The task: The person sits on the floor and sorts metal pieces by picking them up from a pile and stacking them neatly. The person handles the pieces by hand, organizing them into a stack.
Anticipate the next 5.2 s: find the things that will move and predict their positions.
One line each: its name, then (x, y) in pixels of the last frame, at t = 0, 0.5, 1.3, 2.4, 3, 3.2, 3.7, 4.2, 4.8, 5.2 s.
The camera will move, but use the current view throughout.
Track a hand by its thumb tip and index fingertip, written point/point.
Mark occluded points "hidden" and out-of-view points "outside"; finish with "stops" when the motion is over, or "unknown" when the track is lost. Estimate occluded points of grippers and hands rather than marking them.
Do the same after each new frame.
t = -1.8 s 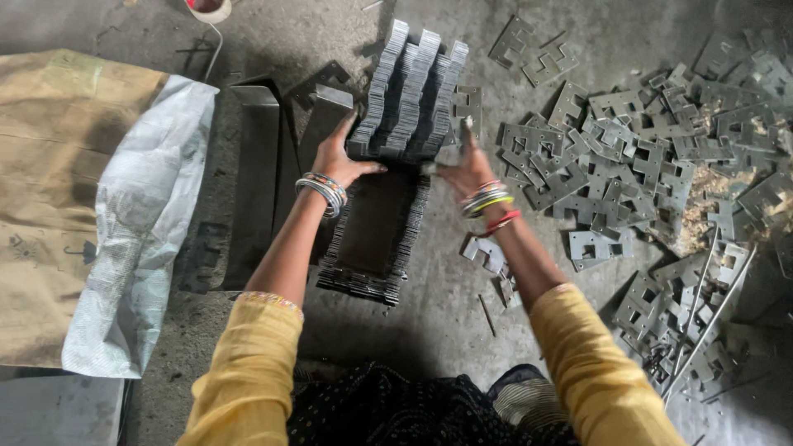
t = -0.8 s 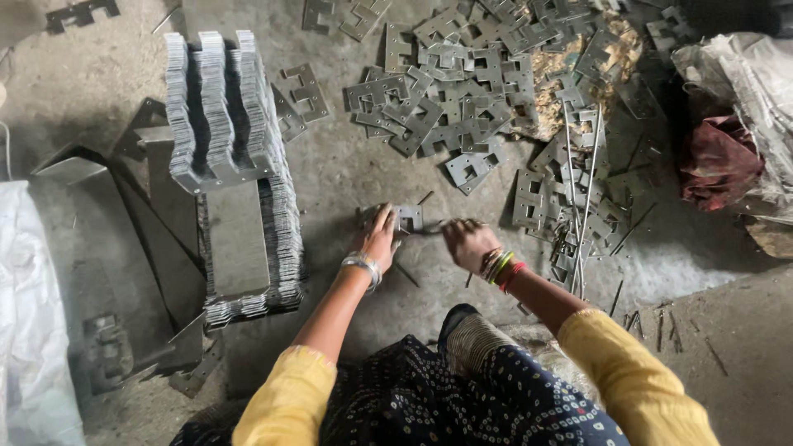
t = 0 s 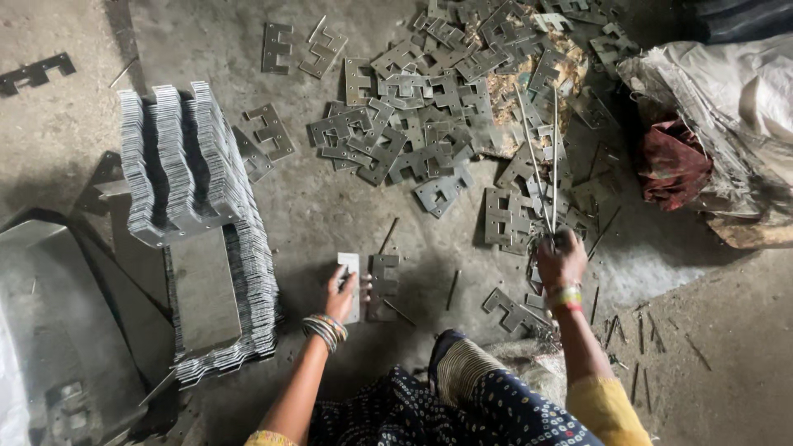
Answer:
long bent metal rods: (541, 173) (479, 122) (310, 58) (421, 236) (439, 136) (440, 208) (550, 222) (559, 206) stops
small bunch of E-shaped metal plates: (351, 286) (349, 298) (343, 292) (336, 276) (322, 247) (331, 224) (330, 224) (330, 244) (391, 260) (384, 273)
left hand: (354, 276)/(348, 264) (350, 289)/(354, 284) (341, 281)/(321, 275) (335, 271)/(317, 266) (328, 246)/(312, 243) (344, 233)/(299, 223) (339, 243)/(301, 229) (333, 245)/(286, 240) (392, 250)/(360, 238) (378, 256)/(375, 247)
right hand: (546, 238)/(555, 234) (461, 192)/(470, 178) (345, 119)/(347, 108) (476, 270)/(471, 245) (452, 204)/(455, 182) (472, 292)/(481, 268) (522, 297)/(542, 266) (431, 173)/(425, 157) (438, 241)/(427, 226) (466, 227)/(453, 209)

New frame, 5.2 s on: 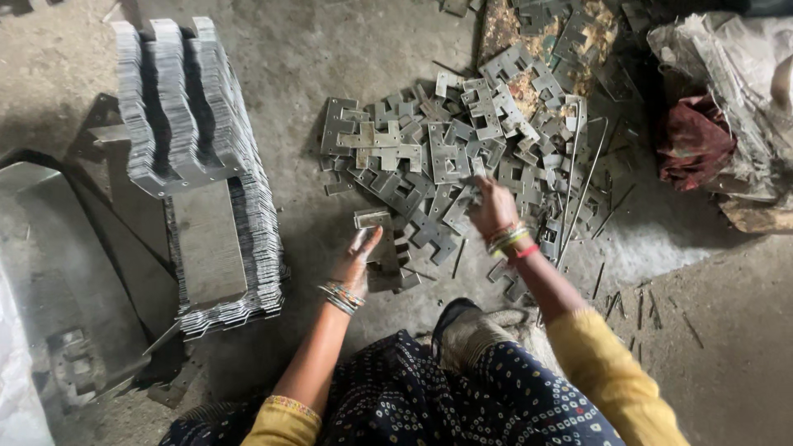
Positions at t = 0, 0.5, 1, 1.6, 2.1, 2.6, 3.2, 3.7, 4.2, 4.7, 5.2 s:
small bunch of E-shaped metal plates: (379, 248) (382, 247) (367, 236) (338, 242) (335, 248) (334, 241) (334, 243) (336, 243) (335, 248) (333, 242) (339, 245)
dark E-shaped metal plate: (339, 126) (339, 126) (339, 126) (339, 126) (320, 136) (330, 231) hidden hidden hidden hidden hidden
left hand: (375, 232)/(372, 222) (380, 234)/(381, 224) (339, 214)/(375, 216) (309, 226)/(339, 220) (305, 233)/(333, 223) (290, 231)/(333, 223) (293, 224)/(342, 225) (294, 231)/(341, 222) (287, 236)/(331, 222) (290, 233)/(339, 222) (304, 229)/(337, 221)
right hand: (467, 205)/(455, 185) (464, 205)/(461, 196) (448, 169)/(454, 157) (324, 146)/(338, 131) (327, 156)/(335, 145) (376, 194)/(350, 170) (398, 185)/(368, 163) (381, 202)/(380, 172) (366, 202)/(366, 169) (371, 174)/(371, 153) (388, 204)/(378, 177)

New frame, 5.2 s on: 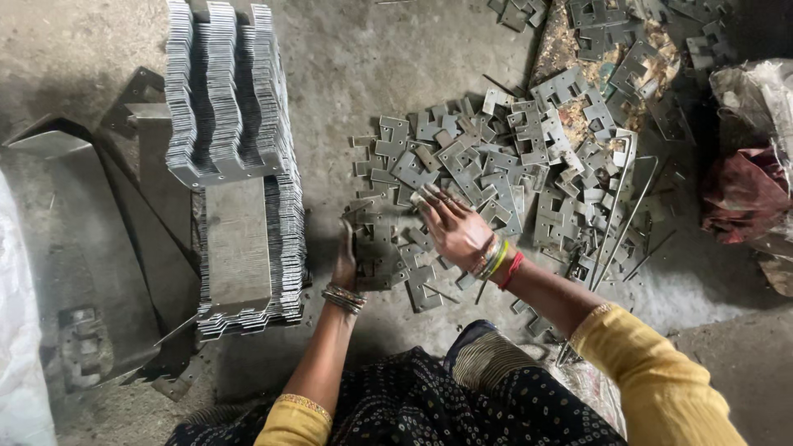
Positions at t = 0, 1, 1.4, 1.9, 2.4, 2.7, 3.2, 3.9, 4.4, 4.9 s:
left hand: (342, 224)/(373, 220) (352, 234)/(379, 232) (344, 229)/(378, 225) (361, 232)/(370, 228) (354, 229)/(379, 229) (357, 233)/(380, 233) (357, 237)/(377, 232) (335, 235)/(361, 226) (349, 242)/(367, 239) (346, 248)/(358, 242)
right hand: (435, 213)/(429, 185) (459, 156)/(438, 133) (450, 158)/(452, 145) (419, 183)/(422, 163) (458, 229)/(441, 209) (448, 215)/(445, 189) (453, 195)/(445, 174) (455, 141)/(431, 102) (440, 173)/(425, 149) (456, 255)/(463, 232)

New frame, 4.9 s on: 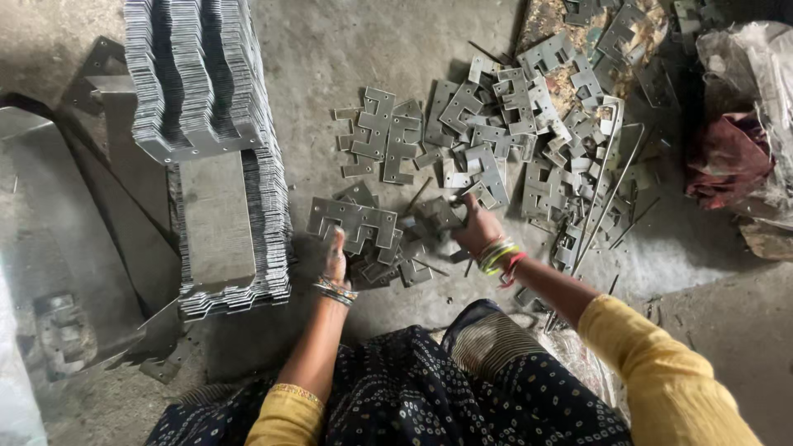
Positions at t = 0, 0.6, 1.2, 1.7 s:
small bunch of E-shaped metal plates: (362, 233) (374, 239) stops
left hand: (337, 225)/(349, 219) (338, 224)/(371, 221) (345, 220)/(383, 220) (339, 229)/(377, 225)
right hand: (449, 227)/(456, 205) (475, 215)/(469, 203) (433, 205)/(424, 172) (476, 151)/(485, 147)

